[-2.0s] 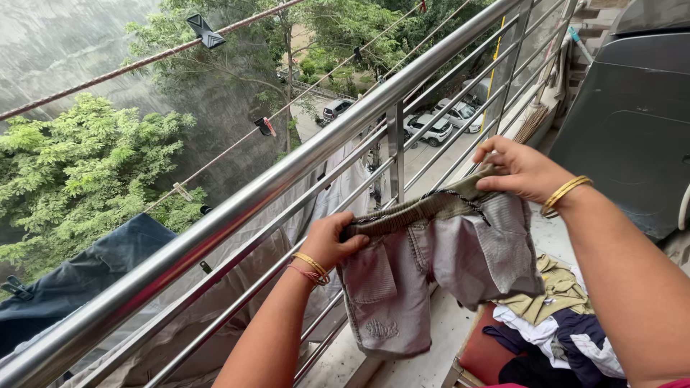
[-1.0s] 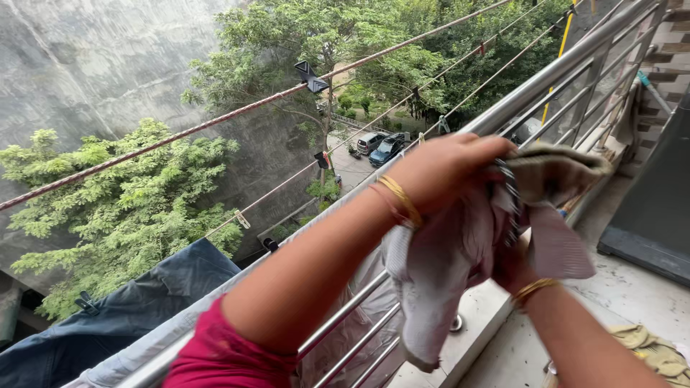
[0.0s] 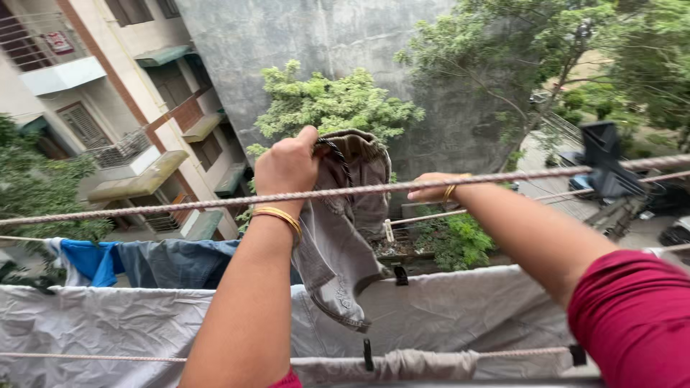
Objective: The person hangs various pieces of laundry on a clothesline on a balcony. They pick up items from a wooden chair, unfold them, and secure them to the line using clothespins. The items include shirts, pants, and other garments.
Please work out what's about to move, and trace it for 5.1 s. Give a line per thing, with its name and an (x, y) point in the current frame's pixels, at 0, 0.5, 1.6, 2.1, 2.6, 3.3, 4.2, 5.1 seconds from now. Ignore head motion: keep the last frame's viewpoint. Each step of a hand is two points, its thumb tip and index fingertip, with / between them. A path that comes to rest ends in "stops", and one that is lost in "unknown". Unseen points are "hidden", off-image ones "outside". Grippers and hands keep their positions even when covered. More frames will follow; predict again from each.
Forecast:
grey shorts with olive waistband: (343, 216) (328, 200) (327, 211) (378, 156) (476, 173) (427, 254) (433, 252) (434, 261)
beige clothespin: (388, 230) (392, 239) hidden hidden hidden hidden hidden (438, 242)
left hand: (316, 147)/(310, 142) (313, 155)/(303, 150) (315, 157)/(305, 155) (337, 106)/(329, 104) (402, 179)/(394, 175) (378, 231)/(367, 226) (408, 247)/(409, 244) (424, 255)/(420, 250)
right hand: (414, 197)/(411, 191) (378, 224)/(388, 235) (378, 193)/(378, 189) (428, 161)/(423, 163) (541, 122)/(543, 122) (459, 253)/(470, 257) (445, 228)/(449, 228) (436, 242)/(433, 236)

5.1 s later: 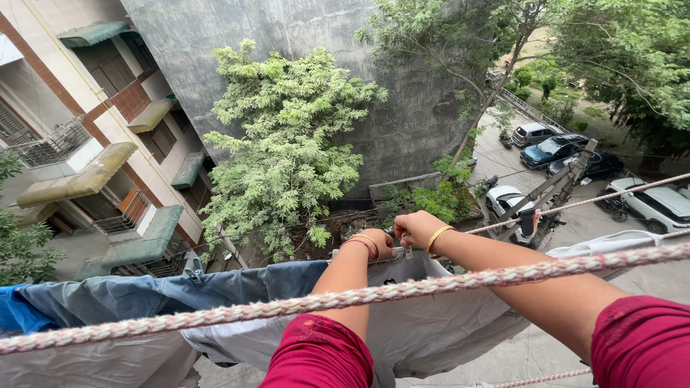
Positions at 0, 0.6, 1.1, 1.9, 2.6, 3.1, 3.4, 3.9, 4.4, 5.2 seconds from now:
left hand: (394, 256)/(390, 251) (427, 169)/(432, 165) outside outside outside outside outside outside outside outside
right hand: (405, 243)/(402, 237) (456, 185)/(437, 145) outside outside outside unknown

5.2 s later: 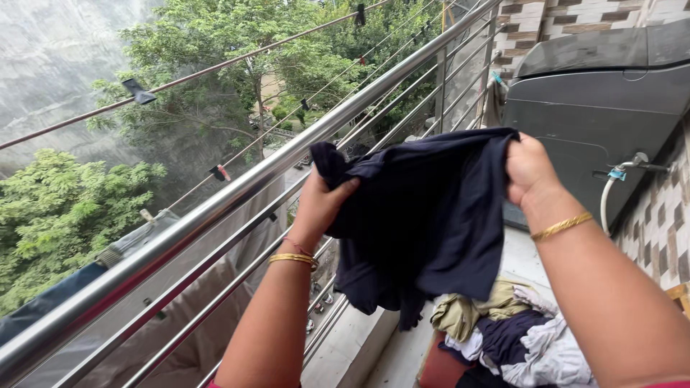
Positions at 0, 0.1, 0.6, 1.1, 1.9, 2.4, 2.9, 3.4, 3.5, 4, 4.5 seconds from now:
navy blue shirt: (420, 216) (415, 225) (364, 286) (346, 265) (398, 279) (378, 210) (390, 126) (332, 115) (309, 104) (218, 159) (234, 203)
left hand: (359, 179)/(344, 158) (340, 187)/(323, 168) (281, 202)/(266, 186) (338, 184)/(310, 141) (316, 228)/(300, 208) (397, 232)/(418, 237) (346, 60)/(344, 49) (250, 103)/(253, 89) (222, 103)/(221, 94) (153, 165)/(153, 163) (153, 215)/(142, 212)
right hand: (491, 137)/(484, 132) (483, 137)/(476, 133) (398, 167)/(396, 169) (351, 363)/(361, 314) (405, 186)/(400, 187) (357, 136)/(346, 105) (392, 174)/(381, 179) (350, 125)/(345, 104) (326, 113)/(319, 92) (247, 152)/(231, 143) (256, 160)/(242, 150)

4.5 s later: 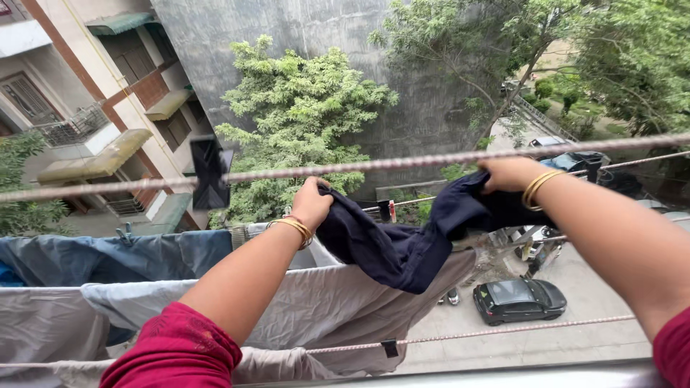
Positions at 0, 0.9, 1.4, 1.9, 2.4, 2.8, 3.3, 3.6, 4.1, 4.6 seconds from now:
navy blue shirt: (415, 237) (370, 255) (363, 255) (362, 260) (363, 264) (362, 262) (363, 254) (368, 244) (423, 212) (430, 192)
black clothespin: (385, 210) (385, 210) (384, 207) hidden hidden hidden hidden (382, 187) (506, 110) (555, 50)
left hand: (330, 196)/(325, 184) (347, 236)/(335, 223) (334, 235)/(334, 224) (341, 240)/(330, 224) (343, 243)/(332, 227) (341, 240)/(337, 230) (343, 235)/(339, 224) (352, 222)/(351, 212) (310, 170)/(303, 163) (296, 135)/(295, 135)
right hand: (483, 191)/(474, 165) (393, 196)/(410, 209) (383, 206)/(387, 212) (386, 197)/(389, 205) (394, 217)/(397, 217) (378, 224)/(379, 222) (387, 221)/(391, 225) (398, 193)/(389, 197) (513, 123)/(512, 126) (550, 61)/(548, 65)

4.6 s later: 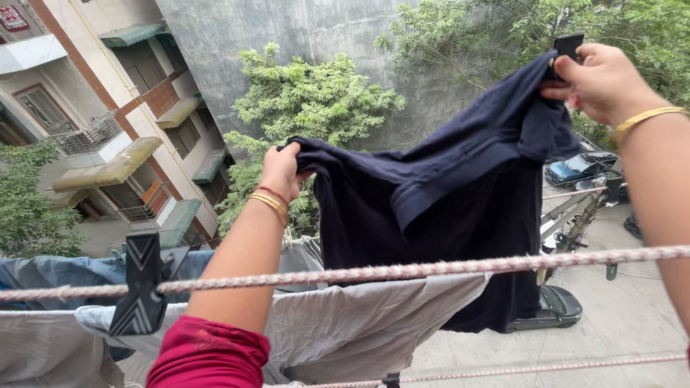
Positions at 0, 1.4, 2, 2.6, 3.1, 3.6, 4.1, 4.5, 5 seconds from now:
navy blue shirt: (437, 199) (437, 268) (414, 264) (462, 258) (453, 260) (430, 264) (420, 264) (532, 269) (532, 269)
black clothespin: (567, 52) (559, 232) (539, 241) (611, 195) (633, 153) (478, 206) (446, 234) (557, 213) (557, 213)
left hand: (299, 143)/(297, 144) (317, 239)/(315, 237) (317, 267)/(312, 267) (321, 268)/(321, 262) (345, 235)/(344, 226) (318, 266)/(317, 257) (319, 268)/(320, 260) (323, 266)/(325, 254) (498, 242)/(495, 224)
right hand: (558, 63)/(556, 66) (548, 238)/(546, 227) (528, 240)/(533, 234) (590, 191)/(593, 191) (618, 150)/(621, 153) (477, 217)/(471, 211) (450, 235)/(449, 229) (448, 247)/(438, 227) (565, 221)/(546, 202)

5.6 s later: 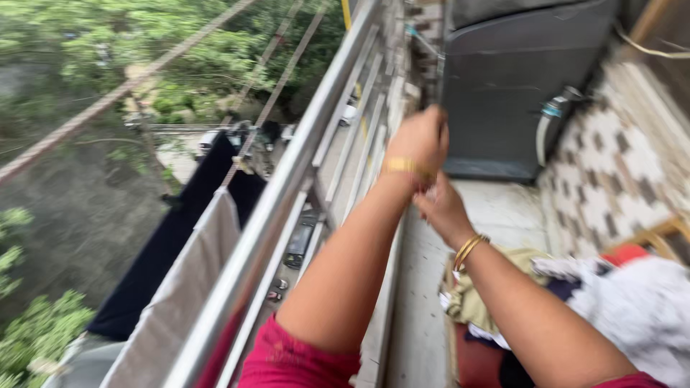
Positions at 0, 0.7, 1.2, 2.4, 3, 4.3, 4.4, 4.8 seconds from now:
khaki shirt: (496, 282) (475, 259) (486, 263) (464, 215) (409, 156) (299, 60) (294, 50) (195, 55)
left hand: (438, 127)/(435, 122) (459, 287)/(450, 279) (453, 280)/(452, 276) (382, 221)/(377, 188) (436, 205)/(429, 193) (267, 79)/(273, 85) (236, 68)/(240, 69) (145, 97)/(125, 107)
right hand: (412, 191)/(420, 181) (559, 308)/(561, 294) (515, 314)/(511, 278) (488, 145)/(476, 142) (414, 67)/(391, 71) (347, 29)/(340, 32) (340, 23)/(342, 30) (233, 19)/(227, 23)

